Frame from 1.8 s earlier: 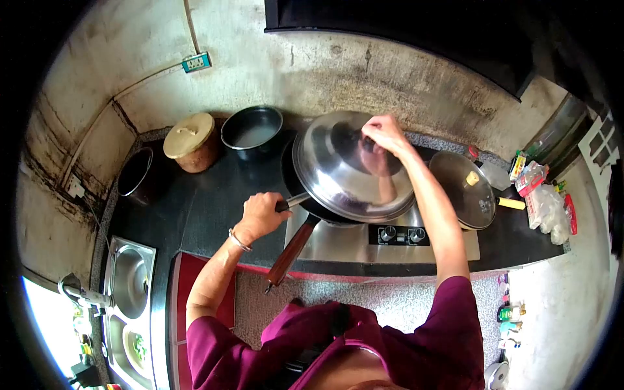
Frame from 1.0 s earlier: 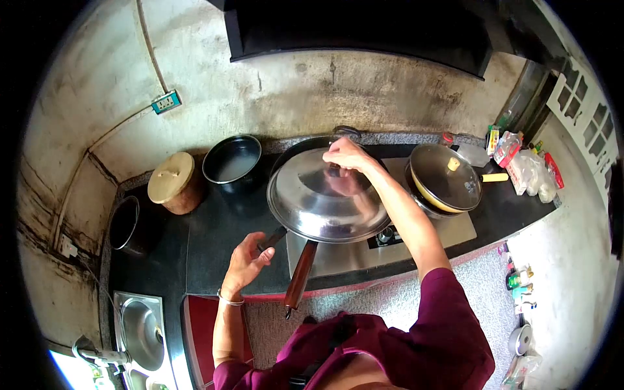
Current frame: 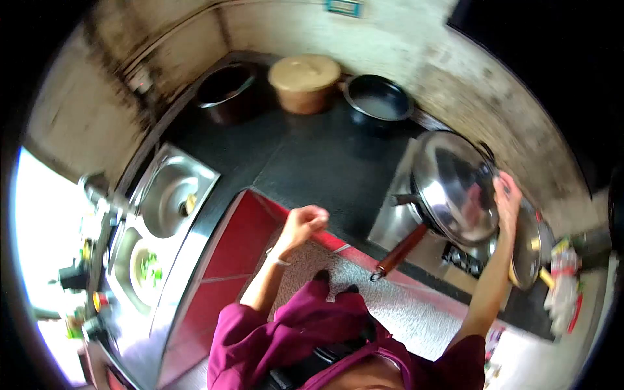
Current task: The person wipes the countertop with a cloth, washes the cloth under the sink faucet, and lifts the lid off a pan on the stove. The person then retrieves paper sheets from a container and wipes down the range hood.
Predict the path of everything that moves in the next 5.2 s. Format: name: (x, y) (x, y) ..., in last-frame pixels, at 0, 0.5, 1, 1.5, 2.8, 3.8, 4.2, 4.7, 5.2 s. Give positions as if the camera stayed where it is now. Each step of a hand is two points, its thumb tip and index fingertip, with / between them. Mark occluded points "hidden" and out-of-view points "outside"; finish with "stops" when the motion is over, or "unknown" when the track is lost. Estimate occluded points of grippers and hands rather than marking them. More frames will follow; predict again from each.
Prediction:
left hand: (326, 218)/(326, 217) (372, 283)/(373, 288) (434, 359)/(441, 356) (451, 386)/(447, 385) outside outside outside unknown
right hand: (496, 181)/(500, 174) (497, 292)/(497, 285) outside/(455, 387) outside outside outside outside outside outside

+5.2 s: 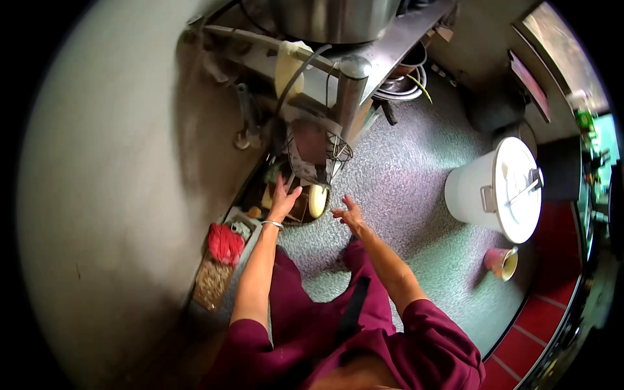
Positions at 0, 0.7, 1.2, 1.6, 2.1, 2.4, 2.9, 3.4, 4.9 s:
bunch of cream paper sheets: hidden (316, 209) (306, 203) (307, 202) (315, 202) (307, 213) (307, 200) (331, 235) (560, 279)
left hand: (300, 188)/(280, 172) (299, 167)/(297, 170) (298, 166)/(294, 170) (299, 165)/(294, 171) (299, 163)/(296, 168) (299, 162)/(296, 167) (298, 162)/(294, 167) (295, 163)/(295, 161) (553, 275)/(554, 274)
right hand: (332, 209)/(346, 196) (320, 217)/(321, 218) (311, 196)/(311, 191) (318, 195)/(317, 194) (323, 190)/(327, 189) (320, 213)/(318, 214) (317, 198)/(318, 192) (339, 236)/(343, 234) (566, 294)/(563, 286)

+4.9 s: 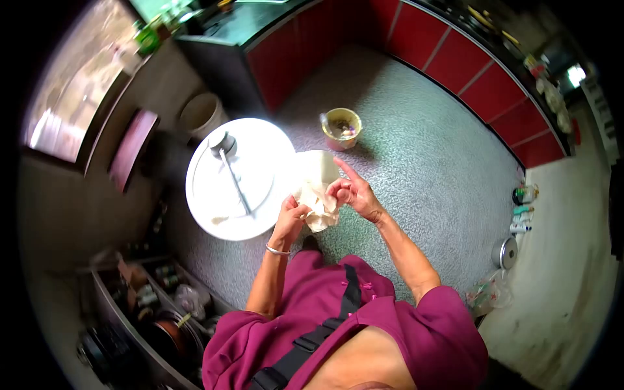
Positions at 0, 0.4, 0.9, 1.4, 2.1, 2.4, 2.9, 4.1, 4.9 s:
bunch of cream paper sheets: (316, 193) (410, 115) (462, 87) (473, 54) (455, 17) outside outside outside outside
left hand: (311, 207)/(313, 187) (406, 120)/(410, 109) (459, 60)/(459, 56) (454, 14)/(452, 6) outside outside outside outside outside
right hand: (340, 191)/(331, 171) (416, 119)/(412, 120) (474, 93)/(467, 89) (479, 54)/(472, 52) (460, 16)/(454, 15) outside outside outside outside

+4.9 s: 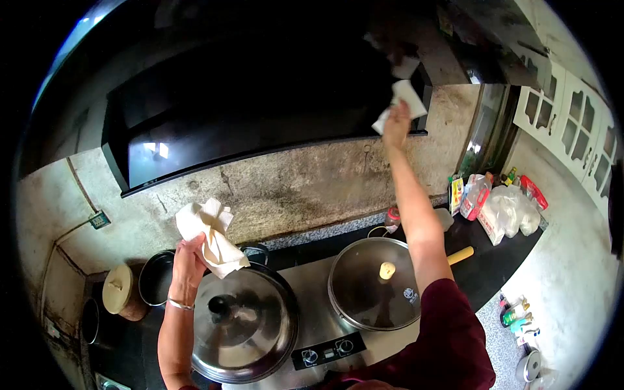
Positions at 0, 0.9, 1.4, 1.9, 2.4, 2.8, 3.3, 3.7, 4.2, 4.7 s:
bunch of cream paper sheets: (211, 236) (208, 246) (219, 245) (210, 258) (205, 268) (194, 280) (168, 298) (168, 299) (169, 302) (170, 305)
single cream paper sheet: (401, 106) (221, 129) (402, 108) (258, 111) (227, 135) (352, 118) (188, 125) (167, 157) (195, 136) (139, 170)
left hand: (200, 234)/(206, 228) (196, 245)/(204, 237) (206, 242)/(214, 237) (199, 257)/(206, 253) (193, 268)/(201, 263) (182, 280)/(189, 275) (160, 298)/(167, 292) (157, 299)/(165, 293) unknown
right hand: (394, 107)/(401, 98) (213, 162)/(206, 133) (377, 102)/(392, 90) (222, 130)/(237, 97) (220, 175)/(211, 146) (316, 125)/(336, 105) (159, 151)/(168, 116) (168, 196)/(159, 167) (173, 163)/(185, 128) (136, 205)/(128, 180)

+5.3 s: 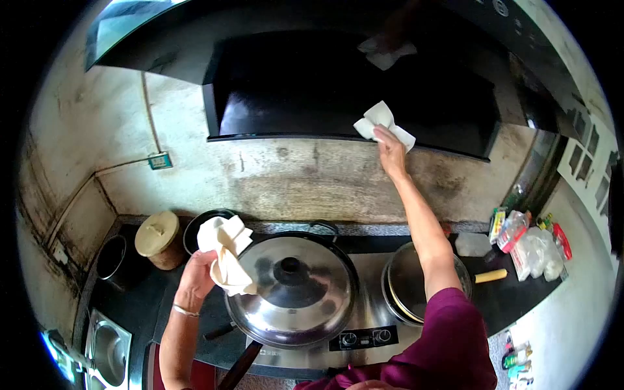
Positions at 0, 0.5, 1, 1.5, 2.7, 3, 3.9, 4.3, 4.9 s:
bunch of cream paper sheets: (227, 253) (261, 233) (268, 225) (265, 221) (274, 217) (279, 219) (265, 218) (252, 225) (282, 229)
single cream paper sheet: (384, 128) (422, 140) (380, 107) (332, 82) hidden hidden (346, 83) (319, 80) (343, 179)
left hand: (216, 249)/(226, 246) (248, 226)/(259, 223) (257, 219)/(266, 216) (254, 215)/(262, 215) (264, 213)/(271, 213) (268, 214)/(275, 213) (254, 218)/(262, 216) (240, 224)/(249, 222) (281, 215)/(287, 189)
right hand: (375, 137)/(374, 125) (447, 139)/(431, 128) (378, 116)/(373, 107) (310, 97)/(314, 76) (391, 77)/(404, 58) (409, 83)/(419, 70) (316, 82)/(334, 69) (317, 86)/(311, 78) (349, 155)/(339, 158)

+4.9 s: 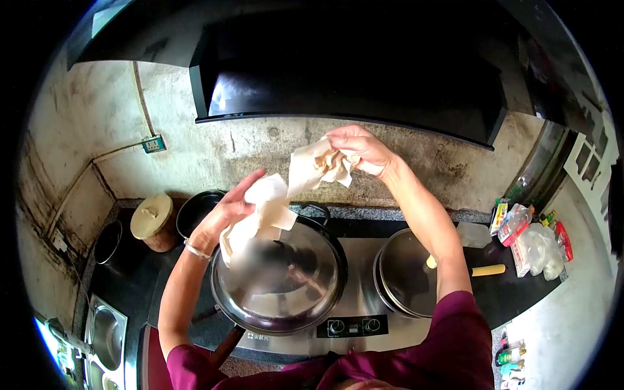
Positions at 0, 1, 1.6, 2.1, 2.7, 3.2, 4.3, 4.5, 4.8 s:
bunch of cream paper sheets: (258, 216) (290, 232) (278, 221) (269, 209) (252, 211) (261, 205) stops
single cream paper sheet: (324, 164) (334, 164) (458, 101) (430, 77) hidden hidden hidden hidden hidden
left hand: (255, 203)/(267, 174) (299, 213)/(301, 186) (283, 196)/(290, 182) (269, 186)/(277, 176) (250, 188)/(259, 180) (262, 183)/(271, 175) stops
right hand: (331, 139)/(321, 142) (337, 151)/(326, 140) (464, 102)/(468, 100) (412, 72)/(412, 71) (370, 48)/(386, 30) (316, 58)/(324, 57) (390, 25)/(409, 16) (386, 21)/(404, 14) (366, 19)/(370, 15)

